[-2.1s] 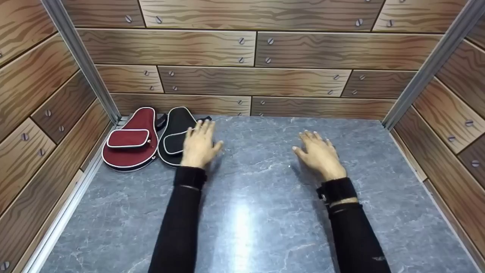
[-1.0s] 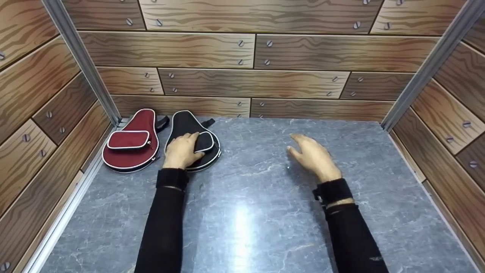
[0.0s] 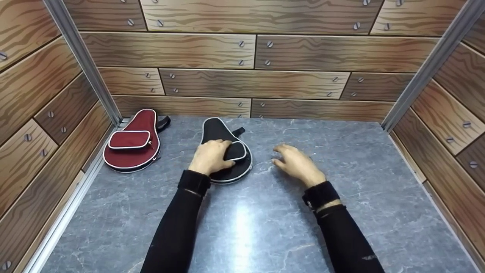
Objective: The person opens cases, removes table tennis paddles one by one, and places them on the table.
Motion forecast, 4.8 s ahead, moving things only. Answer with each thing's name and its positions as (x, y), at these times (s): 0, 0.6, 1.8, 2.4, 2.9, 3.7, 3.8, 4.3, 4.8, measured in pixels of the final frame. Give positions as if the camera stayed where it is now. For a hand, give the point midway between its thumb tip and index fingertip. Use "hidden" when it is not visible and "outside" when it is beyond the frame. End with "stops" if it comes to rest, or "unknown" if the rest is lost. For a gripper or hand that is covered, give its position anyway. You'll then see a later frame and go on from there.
black paddle case with white trim: (226, 152) (237, 157) (234, 156) (231, 154) (231, 155) (247, 161) (250, 162) (255, 163) (255, 162)
left hand: (239, 156) (249, 157) (244, 157) (242, 156) (248, 157) (265, 161) (268, 163) (259, 167) (255, 167)
right hand: (279, 157) (273, 169) (272, 171) (266, 181) (267, 179) (293, 164) (296, 163) stops

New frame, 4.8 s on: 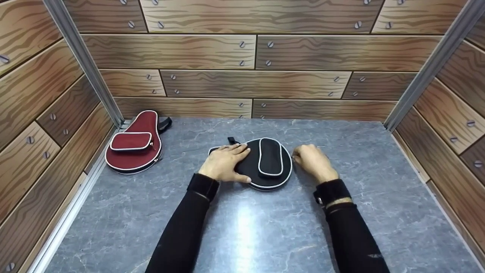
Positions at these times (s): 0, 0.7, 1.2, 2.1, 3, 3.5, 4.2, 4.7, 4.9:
black paddle case with white trim: (256, 162) (252, 160) (247, 156) (241, 151) (239, 150) (243, 149) (258, 156) (264, 165) (263, 168)
left hand: (257, 168) (253, 163) (249, 160) (244, 155) (243, 154) (246, 157) (263, 170) unknown
right hand: (300, 162) (297, 162) (293, 164) (283, 169) (271, 176) (282, 169) (300, 161) stops

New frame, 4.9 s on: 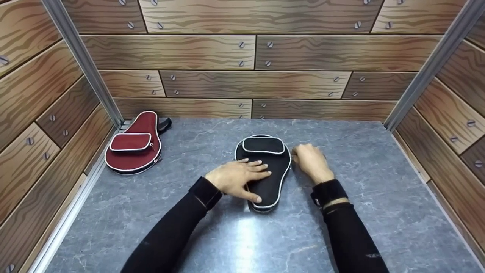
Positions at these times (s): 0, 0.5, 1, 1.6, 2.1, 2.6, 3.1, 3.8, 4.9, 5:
black paddle case with white trim: (263, 168) (261, 170) (257, 170) (252, 166) (249, 162) (245, 157) (239, 153) (231, 147) stops
right hand: (300, 161) (296, 161) (290, 162) (286, 164) (283, 165) (282, 167) (281, 167) (277, 169) (274, 174) (274, 175)

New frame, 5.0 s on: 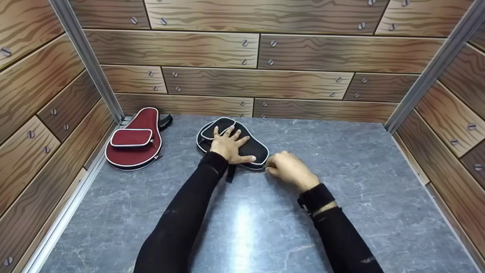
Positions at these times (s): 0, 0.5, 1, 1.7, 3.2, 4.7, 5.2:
black paddle case with white trim: (231, 143) (233, 143) (237, 145) (237, 150) (242, 166) stops
right hand: (274, 174) (270, 175) (268, 177) (278, 162) (289, 168) (279, 175) (287, 174)

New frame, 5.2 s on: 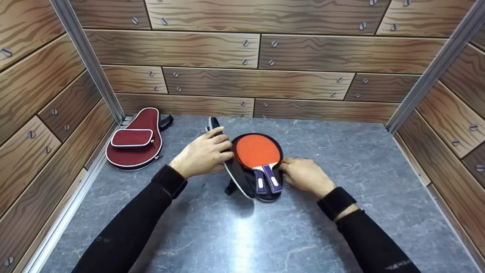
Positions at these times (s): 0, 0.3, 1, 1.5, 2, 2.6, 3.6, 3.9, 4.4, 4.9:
red table tennis paddle with purple handle: (260, 155) (260, 155) (260, 155) (266, 153) (266, 149) (273, 143) (309, 129) (320, 129) (336, 130) (350, 131)
left hand: (237, 165) (229, 169) (228, 175) (236, 174) (239, 176) stops
right hand: (288, 175) (294, 176) (281, 178) (277, 183) (280, 174) (292, 159) (329, 144) (341, 142) (357, 142) (369, 143)

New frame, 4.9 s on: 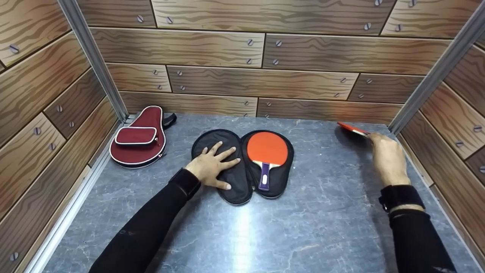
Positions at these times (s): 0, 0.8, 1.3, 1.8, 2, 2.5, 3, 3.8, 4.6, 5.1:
red table tennis paddle with purple handle: (355, 130) (372, 137) (374, 138) stops
right hand: (373, 144) (383, 158) (383, 160) (387, 162) (386, 163) (369, 151) (342, 143) (309, 152) (278, 172) (271, 186)

